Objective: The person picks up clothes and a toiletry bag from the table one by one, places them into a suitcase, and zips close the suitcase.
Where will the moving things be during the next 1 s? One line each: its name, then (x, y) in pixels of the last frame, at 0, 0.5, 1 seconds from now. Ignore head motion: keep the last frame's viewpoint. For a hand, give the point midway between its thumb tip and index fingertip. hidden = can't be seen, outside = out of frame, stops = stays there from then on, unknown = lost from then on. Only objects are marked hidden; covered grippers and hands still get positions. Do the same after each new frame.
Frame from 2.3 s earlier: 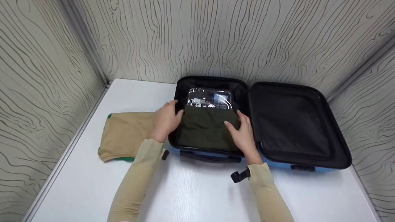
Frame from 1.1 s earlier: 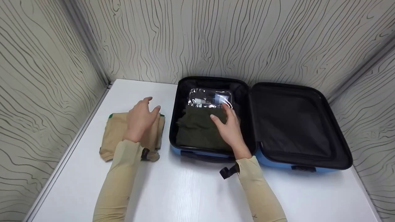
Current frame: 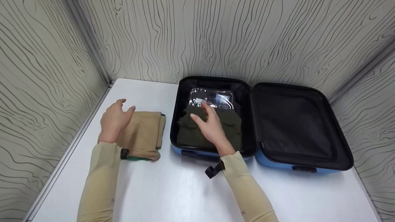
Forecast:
left hand: (134, 109) (122, 112) (113, 117)
right hand: (201, 113) (189, 113) (176, 118)

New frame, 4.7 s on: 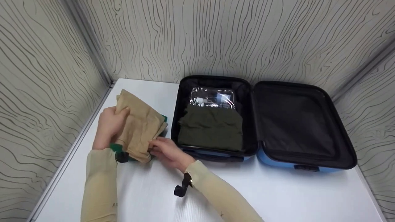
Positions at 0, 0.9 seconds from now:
right hand: (153, 147) (156, 135)

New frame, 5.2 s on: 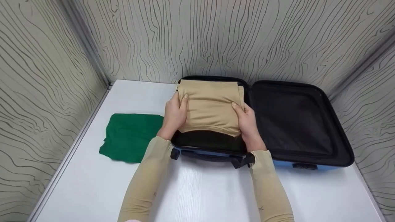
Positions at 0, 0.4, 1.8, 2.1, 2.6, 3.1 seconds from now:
folded tan garment: (210, 107) (213, 108) (213, 126) stops
left hand: (191, 102) (194, 102) (195, 117) (195, 118) (191, 121) (191, 125)
right hand: (236, 108) (240, 108) (239, 124) (238, 126) (240, 127) (239, 133)

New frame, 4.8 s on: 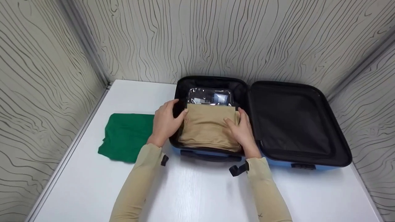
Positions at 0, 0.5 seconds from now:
left hand: (187, 110) (178, 108)

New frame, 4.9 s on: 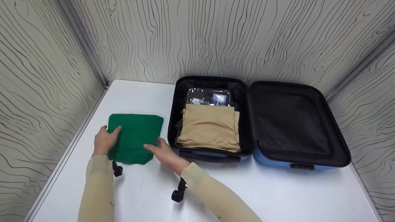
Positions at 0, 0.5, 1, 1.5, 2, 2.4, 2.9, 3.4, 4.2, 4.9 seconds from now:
folded bright green garment: (133, 138) (134, 140) (137, 144) (138, 148) (138, 146) (136, 142) (134, 137) (134, 132) (142, 124) (153, 120)
left hand: (117, 132) (121, 140) (128, 144) (129, 143) (127, 138) (126, 133) (123, 128) (120, 121) (123, 112) (134, 112)
right hand: (157, 146) (160, 148) (155, 152) (153, 154) (152, 151) (151, 148) (151, 144) (148, 139) (158, 129) (175, 121)

